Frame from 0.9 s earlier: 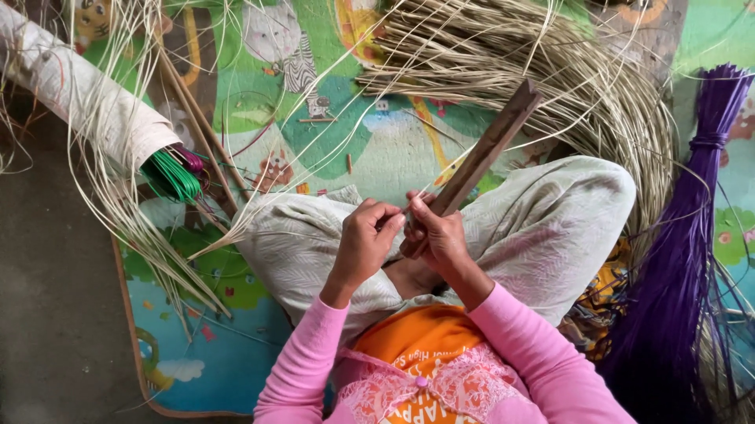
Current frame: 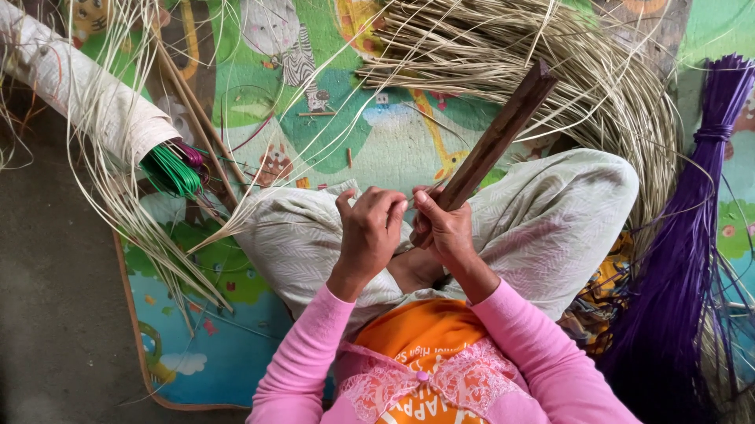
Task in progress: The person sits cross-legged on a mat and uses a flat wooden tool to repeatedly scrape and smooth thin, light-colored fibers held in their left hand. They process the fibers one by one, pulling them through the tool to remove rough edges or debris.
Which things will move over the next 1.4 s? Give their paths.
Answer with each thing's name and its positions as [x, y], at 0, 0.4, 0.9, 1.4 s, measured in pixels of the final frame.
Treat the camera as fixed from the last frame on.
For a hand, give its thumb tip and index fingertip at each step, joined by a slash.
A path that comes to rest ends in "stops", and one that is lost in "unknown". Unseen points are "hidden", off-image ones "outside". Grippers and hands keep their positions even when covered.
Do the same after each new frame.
flat wooden scraping tool: [487, 150] [490, 147] [470, 145] [500, 127]
thin pale fiber strand: [408, 201] [408, 198] [406, 208] [391, 208]
left hand: [407, 202]/[403, 198] [405, 201]/[402, 201] [405, 213]/[406, 213] [391, 212]/[392, 222]
right hand: [417, 193]/[417, 191] [419, 193]/[419, 190] [410, 197]/[411, 201] [471, 155]/[467, 174]

